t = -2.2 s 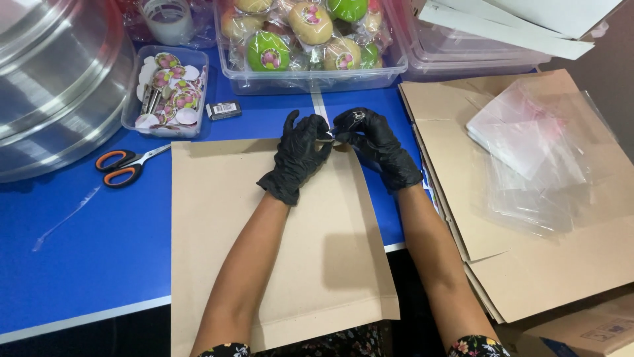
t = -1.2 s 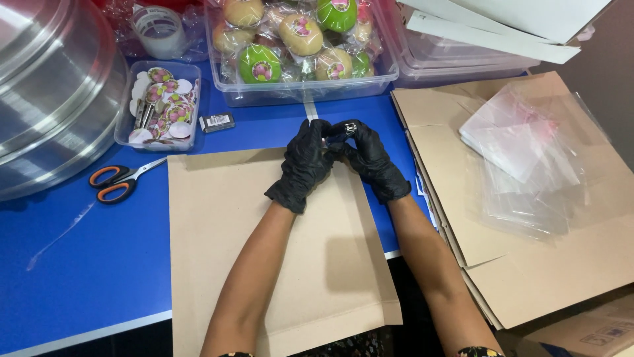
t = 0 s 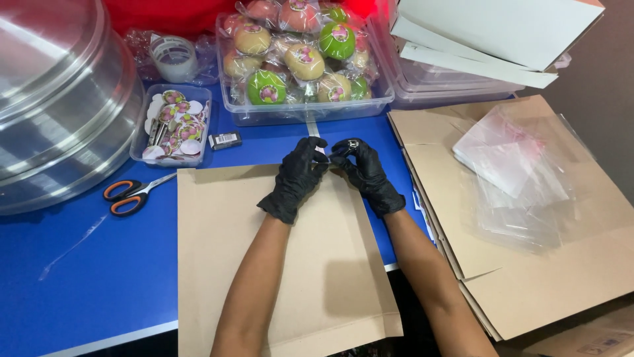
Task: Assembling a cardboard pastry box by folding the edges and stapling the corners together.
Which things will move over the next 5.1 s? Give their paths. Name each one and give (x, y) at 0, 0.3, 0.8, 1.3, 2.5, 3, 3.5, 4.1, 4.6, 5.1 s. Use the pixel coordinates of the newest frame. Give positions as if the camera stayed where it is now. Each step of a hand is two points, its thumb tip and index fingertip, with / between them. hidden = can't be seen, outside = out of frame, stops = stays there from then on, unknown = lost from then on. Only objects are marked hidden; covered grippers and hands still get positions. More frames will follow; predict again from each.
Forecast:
brown cardboard box sheet: (291, 266) (291, 268) (292, 266) (292, 267) (296, 272) (298, 272) (296, 268) (298, 271) (299, 272) (301, 276)
small metal stapler: (345, 149) (344, 148) (342, 146) (384, 130) (359, 153) (349, 155) (351, 157) (347, 165) (345, 164) (357, 142)
left hand: (327, 168)/(326, 146) (325, 169)/(328, 142) (327, 170)/(331, 145) (326, 170)/(326, 153) (333, 172)/(336, 160) (338, 176)/(340, 166) (339, 175)/(338, 167) (343, 178)/(340, 169) (350, 176)/(341, 162) (343, 177)/(339, 158)
right hand: (334, 156)/(335, 150) (333, 158)/(334, 149) (332, 155)/(332, 141) (382, 125)/(381, 117) (341, 155)/(341, 152) (344, 166)/(341, 158) (344, 171)/(345, 170) (341, 176)/(346, 167) (345, 173)/(349, 169) (358, 147)/(356, 133)

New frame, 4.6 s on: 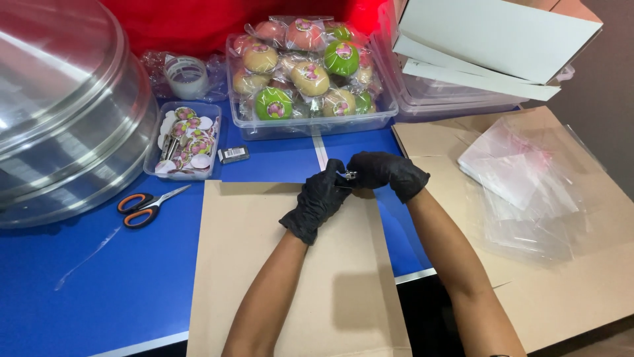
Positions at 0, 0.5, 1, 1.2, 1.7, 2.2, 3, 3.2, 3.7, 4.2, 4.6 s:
brown cardboard box sheet: (305, 284) (306, 287) (302, 279) (301, 275) (301, 278) (306, 274) (305, 273) (307, 273) (300, 268) (300, 273) (301, 273)
small metal stapler: (350, 176) (362, 154) (379, 169) (370, 173) (359, 177) (352, 173) (389, 160) (377, 167) (372, 161) (357, 161) (352, 163)
left hand: (355, 188)/(346, 174) (348, 189)/(344, 170) (337, 188)/(330, 172) (330, 182)/(328, 173) (341, 184)/(336, 166) (339, 178)/(332, 162) (335, 185)/(331, 181) (335, 184)/(332, 180) (335, 180)/(332, 173) (340, 182)/(336, 176) (339, 182)/(335, 177)
right hand: (350, 185)/(354, 180) (363, 159)/(361, 145) (359, 180)/(362, 177) (352, 183)/(355, 176) (347, 181)/(347, 173) (343, 178)/(346, 172) (407, 148)/(395, 146) (393, 145)/(380, 156) (363, 168)/(366, 155) (344, 170)/(345, 163) (342, 172)/(344, 165)

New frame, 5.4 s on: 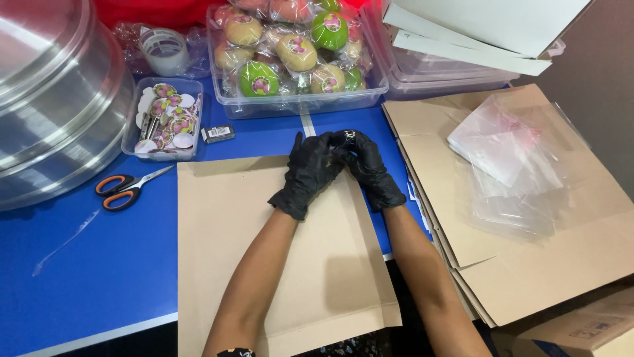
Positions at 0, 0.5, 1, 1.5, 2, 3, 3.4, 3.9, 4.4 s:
brown cardboard box sheet: (294, 254) (296, 256) (296, 255) (297, 254) (300, 256) (298, 231) (305, 241) (310, 248) (311, 244)
small metal stapler: (345, 139) (347, 141) (347, 141) (381, 128) (380, 129) (345, 132) (303, 152) (304, 167) (369, 144)
left hand: (344, 168)/(334, 140) (341, 159)/(336, 142) (339, 166)/(334, 136) (334, 160)/(337, 136) (338, 159)/(344, 140) (221, 128)/(219, 134) (250, 165)/(245, 156) (295, 167)/(294, 164) (297, 168)/(297, 161)
right hand: (331, 148)/(333, 140) (334, 150)/(335, 142) (334, 150)/(338, 142) (381, 125)/(380, 118) (386, 127)/(384, 122) (337, 141)/(340, 129) (308, 163)/(306, 147) (305, 165)/(307, 154) (360, 146)/(366, 140)

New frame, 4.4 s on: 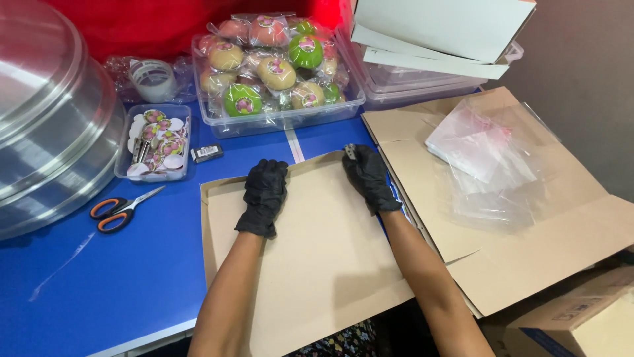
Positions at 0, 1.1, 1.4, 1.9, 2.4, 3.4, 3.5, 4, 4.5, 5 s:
brown cardboard box sheet: (302, 253) (282, 265) (289, 246) (317, 237) (322, 245) (326, 251) (325, 251) (326, 241) stops
small metal stapler: (351, 152) (333, 171) (309, 144) (260, 164) (256, 170) (259, 194) (258, 192) (291, 161) (274, 155) (262, 155)
left hand: (284, 180)/(283, 173) (308, 164)/(312, 158) (291, 147)/(293, 133) (243, 169)/(245, 163) (252, 168)/(252, 161) (252, 166)/(248, 161) (253, 167)/(248, 161) (252, 165)/(246, 157) (250, 164)/(242, 159) (252, 165)/(242, 162)
right hand: (342, 155)/(347, 149) (322, 189)/(329, 174) (304, 158)/(309, 138) (262, 170)/(261, 155) (253, 175)/(258, 165) (266, 195)/(260, 184) (263, 192)/(258, 181) (298, 150)/(284, 149) (260, 163)/(262, 144) (252, 163)/(253, 155)

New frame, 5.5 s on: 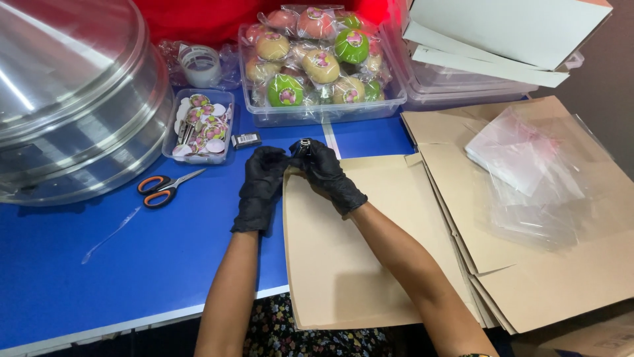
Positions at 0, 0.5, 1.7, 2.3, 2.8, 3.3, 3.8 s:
brown cardboard box sheet: (355, 243) (354, 244) (348, 235) (341, 242) (335, 258) (337, 266) (348, 221)
small metal stapler: (302, 148) (296, 148) (375, 120) (385, 146) (356, 158) (353, 166) (361, 148)
left hand: (286, 161)/(279, 148) (297, 168)/(292, 145) (273, 169)/(279, 150) (280, 179)/(281, 169) (320, 176)/(316, 170) (327, 164)/(325, 160) (279, 160)/(273, 154)
right hand: (284, 160)/(289, 158) (288, 161)/(287, 151) (354, 122)/(352, 131) (375, 159)/(379, 149) (352, 166)/(355, 161) (352, 174)/(353, 166) (357, 156)/(357, 143)

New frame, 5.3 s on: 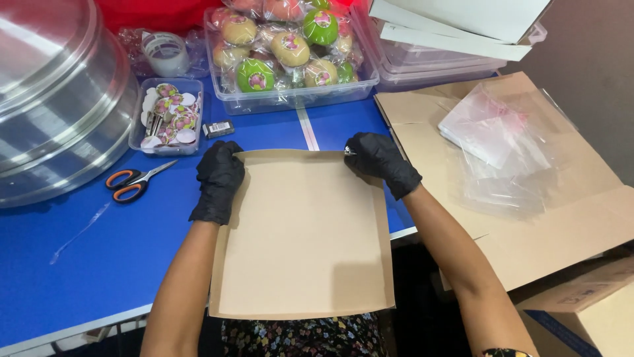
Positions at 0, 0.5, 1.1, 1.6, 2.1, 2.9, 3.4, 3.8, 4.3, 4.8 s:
brown cardboard box sheet: (304, 234) (306, 235) (313, 247) (317, 241) (309, 250) (297, 249) stops
small metal stapler: (350, 152) (353, 160) (318, 176) (333, 171) (320, 155) (329, 148) (357, 141) (373, 131) (360, 124) (331, 126)
left hand: (233, 159)/(239, 152) (242, 158)/(248, 147) (287, 157)/(288, 153) (251, 176)/(238, 165) (282, 161)/(284, 153) (313, 152)/(311, 148) (316, 154)/(315, 144) (316, 150)/(314, 139) (313, 150)/(311, 126) (313, 149)/(309, 122)
right hand: (343, 160)/(346, 151) (352, 164)/(356, 158) (314, 178)/(320, 167) (326, 179)/(330, 165) (317, 160)/(311, 144) (329, 146)/(325, 145) (361, 123)/(355, 130) (358, 123)/(361, 131) (348, 131)/(350, 121) (321, 134)/(319, 125)

